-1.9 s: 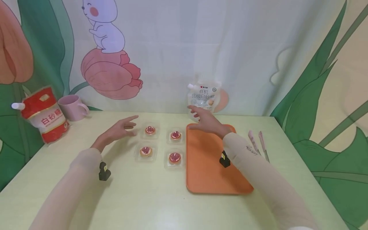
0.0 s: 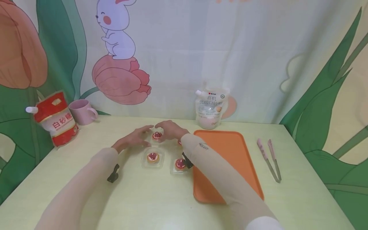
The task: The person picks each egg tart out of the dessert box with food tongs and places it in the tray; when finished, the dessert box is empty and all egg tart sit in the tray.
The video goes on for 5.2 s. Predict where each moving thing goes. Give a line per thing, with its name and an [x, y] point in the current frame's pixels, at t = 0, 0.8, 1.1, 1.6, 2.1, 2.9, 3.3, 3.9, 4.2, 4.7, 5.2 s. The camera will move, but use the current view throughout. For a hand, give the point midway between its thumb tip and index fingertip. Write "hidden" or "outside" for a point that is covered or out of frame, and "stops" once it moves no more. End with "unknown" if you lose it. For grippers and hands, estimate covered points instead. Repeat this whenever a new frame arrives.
clear plastic dessert box lid: [157, 135] [157, 134] [157, 135] [157, 134] [157, 134] [157, 134] [157, 134] [157, 133] [157, 133] [157, 131] [161, 128]

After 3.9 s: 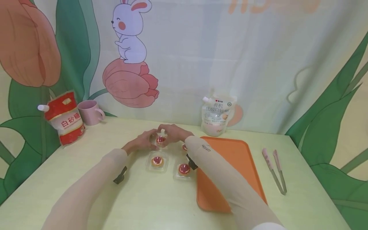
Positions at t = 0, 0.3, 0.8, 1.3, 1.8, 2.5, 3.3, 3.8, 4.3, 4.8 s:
clear plastic dessert box lid: [162, 137] [162, 136] [162, 135] [167, 131] [170, 130] [168, 127] [163, 123] [158, 121] [150, 121] [144, 125]
left hand: [162, 137] [162, 137] [162, 137] [162, 137] [162, 138] [158, 133] [160, 118] [156, 117] [148, 115] [141, 120]
right hand: [161, 136] [161, 136] [163, 134] [169, 132] [172, 130] [172, 119] [168, 116] [166, 116] [160, 116] [153, 122]

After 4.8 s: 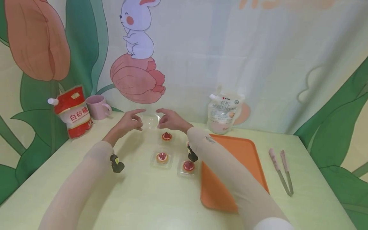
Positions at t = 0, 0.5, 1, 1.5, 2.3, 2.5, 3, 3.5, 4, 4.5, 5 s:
clear plastic dessert box lid: [150, 121] [147, 126] [145, 125] [145, 129] [145, 132] stops
left hand: [147, 116] [144, 121] [143, 121] [142, 125] [143, 129] [142, 129] [139, 126] [149, 116] [181, 127] [192, 137] [192, 141]
right hand: [159, 119] [155, 124] [154, 124] [153, 127] [153, 130] [152, 130] [160, 121] [182, 117] [196, 131] [199, 137] [197, 141]

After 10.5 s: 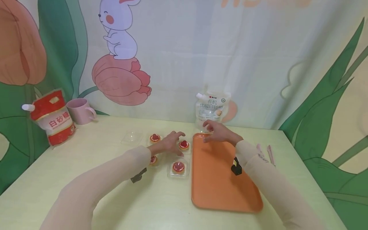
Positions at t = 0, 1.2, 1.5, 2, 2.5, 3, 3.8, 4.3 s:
clear plastic dessert box lid: [201, 132] [200, 127] [194, 127] [186, 128] [183, 124] [179, 120] [179, 119] [181, 117]
left hand: [185, 142] [181, 123] [183, 113] [184, 114] [180, 115] [177, 112] stops
right hand: [201, 132] [202, 126] [197, 121] [190, 119] [186, 117] stops

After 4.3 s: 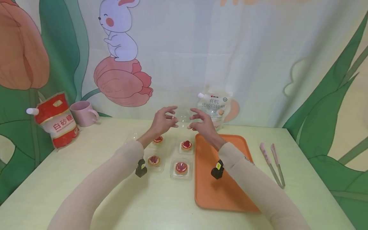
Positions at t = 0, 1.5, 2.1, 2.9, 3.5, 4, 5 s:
clear plastic dessert box lid: [183, 118] [181, 124] [182, 126] stops
left hand: [179, 114] [177, 122] [178, 124] [178, 126] [178, 126] [177, 124] [169, 114]
right hand: [189, 116] [185, 124] [186, 126] [186, 128] [185, 127] [186, 126] [188, 118]

